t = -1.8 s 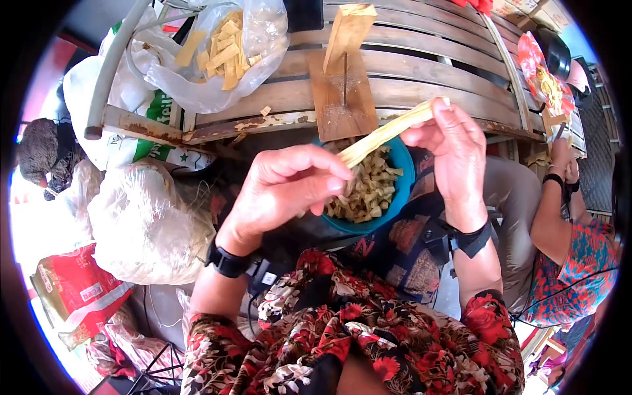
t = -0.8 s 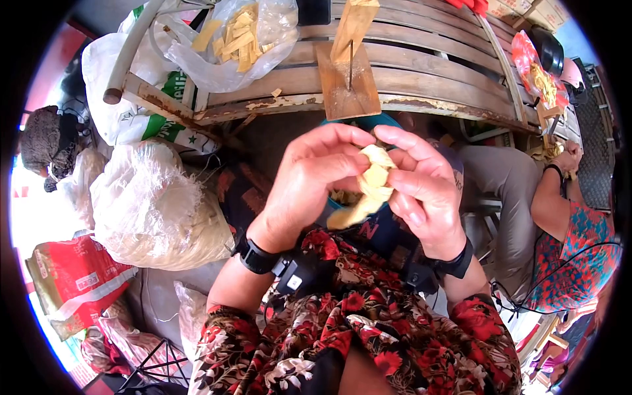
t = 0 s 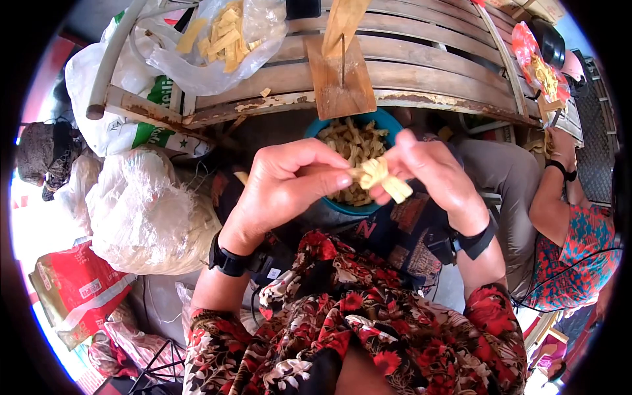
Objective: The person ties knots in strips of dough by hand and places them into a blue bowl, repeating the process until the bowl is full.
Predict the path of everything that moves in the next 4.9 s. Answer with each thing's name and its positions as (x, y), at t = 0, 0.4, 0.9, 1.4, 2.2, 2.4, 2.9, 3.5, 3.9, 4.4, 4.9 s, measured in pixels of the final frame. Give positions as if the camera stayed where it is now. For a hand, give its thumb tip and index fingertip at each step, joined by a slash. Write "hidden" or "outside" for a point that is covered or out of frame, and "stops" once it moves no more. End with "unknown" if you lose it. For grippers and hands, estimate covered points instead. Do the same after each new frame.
pale yellow dough strip: (373, 174) (344, 150) (330, 77) (387, 165) (351, 219) (352, 226) (357, 229) (370, 249) (355, 262) (333, 307) (318, 242)
left hand: (344, 184)/(345, 172) (322, 152)/(319, 141) (329, 75)/(321, 85) (354, 151)/(357, 165) (348, 210)/(357, 178) (353, 225)/(358, 191) (335, 198)/(347, 178) (341, 264)/(343, 217) (337, 270)/(337, 258) (306, 311)/(302, 311) (291, 248)/(296, 266)
right hand: (402, 134)/(379, 177) (375, 149)/(380, 180) (369, 78)/(378, 90) (448, 158)/(431, 157) (369, 186)/(367, 198) (362, 197)/(363, 199) (382, 224)/(375, 163) (416, 239)/(402, 263) (366, 262)/(346, 263) (363, 323)/(374, 315) (351, 238)/(338, 225)

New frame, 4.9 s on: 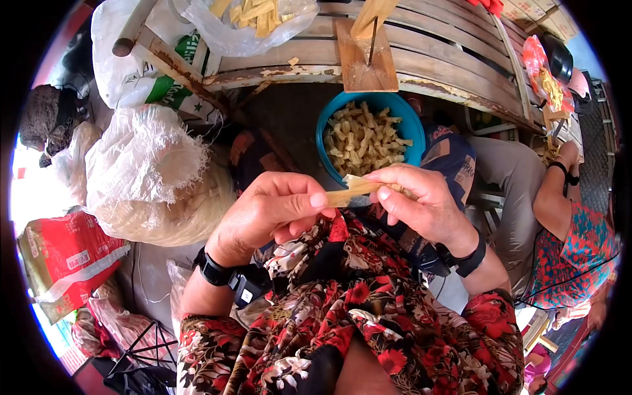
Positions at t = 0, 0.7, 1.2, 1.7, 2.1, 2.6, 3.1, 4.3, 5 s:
pale yellow dough strip: (351, 193) (374, 111) (369, 51) (369, 59) (326, 84) hidden hidden hidden hidden
long pale yellow dough strip: hidden hidden hidden hidden hidden hidden (267, 162) (274, 173) (271, 171)
small dough knot: hidden hidden hidden (380, 61) (394, 116) hidden hidden hidden hidden
left hand: (327, 192)/(325, 217) (359, 109)/(357, 112) (360, 52)/(353, 52) (363, 54)/(355, 55) (325, 79)/(336, 70) (306, 74)/(312, 76) (269, 129)/(274, 127) (265, 175)/(268, 177) (275, 160)/(272, 162)
right hand: (383, 192)/(368, 181) (396, 112)/(388, 123) (384, 53)/(385, 60) (384, 59)/(391, 66) (400, 117)/(405, 133) (406, 123)/(401, 121) (459, 149)/(455, 142) (448, 136)/(445, 131) (449, 137)/(448, 135)

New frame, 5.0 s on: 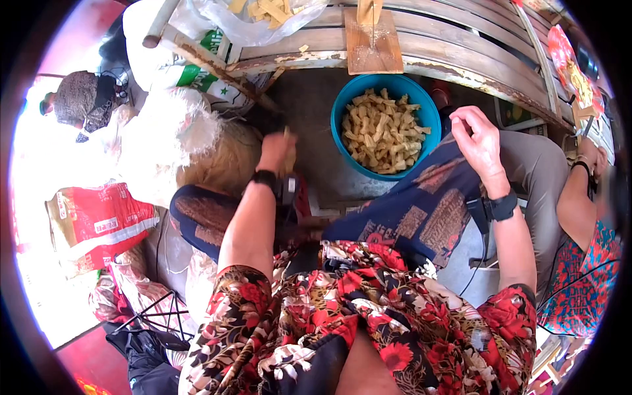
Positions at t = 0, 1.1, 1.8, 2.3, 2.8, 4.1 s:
long pale yellow dough strip: (289, 153) (226, 180) (344, 133) (351, 182) (356, 167) (364, 164)
left hand: (294, 142)/(291, 145) (137, 105)/(149, 98) (304, 149)/(325, 122) (353, 141)/(354, 153) (352, 151)/(360, 132) (357, 146)/(372, 145)
right hand: (458, 119)/(458, 117) (386, 227)/(378, 223) (404, 117)/(400, 124) (366, 170)/(358, 176) (374, 149)/(387, 143) (390, 168)/(395, 148)

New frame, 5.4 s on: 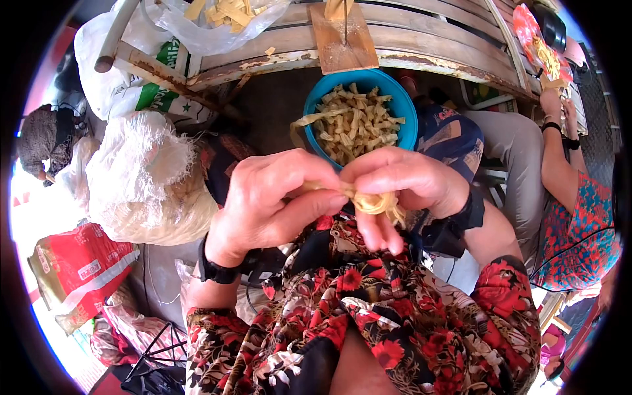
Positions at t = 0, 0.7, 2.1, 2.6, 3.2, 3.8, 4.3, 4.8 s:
long pale yellow dough strip: (371, 200) (367, 170) (367, 49) (351, 112) (360, 115) (345, 128) (363, 124) (343, 67)
left hand: (336, 200)/(335, 189) (341, 172)/(339, 167) (355, 54)/(363, 64) (333, 111)/(342, 98) (353, 129)/(356, 101) (346, 136)/(356, 148) (322, 138)/(320, 126) (320, 68)/(316, 67)
right hand: (364, 174)/(342, 209) (364, 136)/(350, 191) (394, 28)/(380, 34) (392, 87)/(379, 98) (374, 125)/(378, 83) (391, 119)/(381, 124) (397, 87)/(365, 131) (362, 62)/(368, 87)

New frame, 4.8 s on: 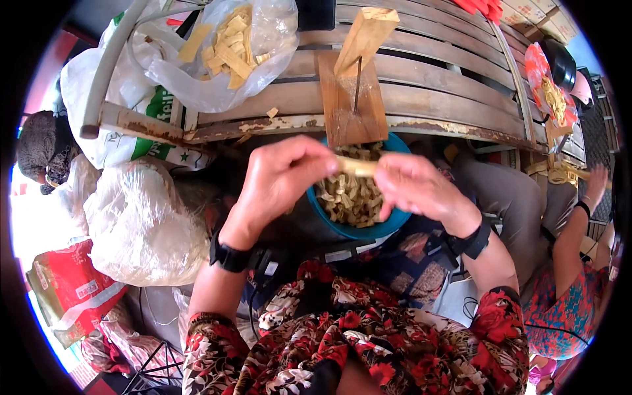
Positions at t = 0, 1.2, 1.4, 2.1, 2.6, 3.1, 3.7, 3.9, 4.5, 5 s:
long pale yellow dough strip: (355, 167) (370, 228) (368, 237) (360, 242) (368, 243) (380, 257) (363, 251) (359, 174) (364, 122) (364, 249)
left hand: (331, 166)/(327, 160) (355, 222)/(362, 201) (369, 223)/(367, 207) (354, 229)/(373, 235) (327, 245)/(328, 238) (340, 255)/(339, 256) (346, 250)/(341, 243) (341, 174)/(336, 174) (370, 128)/(363, 132) (351, 224)/(366, 204)
right hand: (377, 169)/(379, 188) (410, 211)/(396, 214) (386, 212)/(388, 200) (390, 235)/(395, 206) (413, 239)/(395, 258) (420, 255)/(409, 277) (383, 259)/(393, 252) (383, 176)/(389, 181) (388, 118)/(380, 117) (412, 236)/(395, 237)

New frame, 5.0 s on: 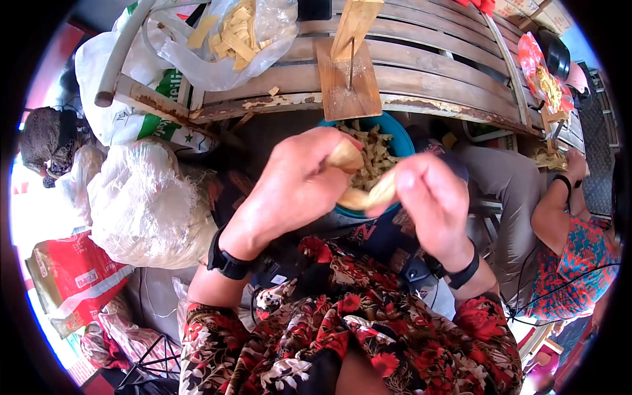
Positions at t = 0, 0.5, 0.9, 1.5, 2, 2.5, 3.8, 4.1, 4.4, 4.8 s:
long pale yellow dough strip: (357, 196) (365, 176) (367, 206) (351, 214) (375, 233) (349, 114) (359, 210) (358, 207) (366, 205) (362, 185)
left hand: (345, 172)/(358, 155) (355, 171)/(357, 169) (359, 185)/(373, 195) (328, 215)/(333, 198) (358, 233)/(354, 220) (331, 115)/(323, 116) (348, 209)/(362, 174) (354, 199)/(355, 183) (354, 196)/(361, 181) (359, 191)/(367, 204)
right hand: (403, 175)/(388, 180) (389, 181)/(396, 143) (391, 201)/(383, 145) (405, 207)/(403, 234) (376, 211)/(361, 243) (375, 116)/(376, 131) (380, 187)/(372, 202) (378, 192)/(378, 180) (385, 201)/(375, 161) (399, 196)/(395, 192)

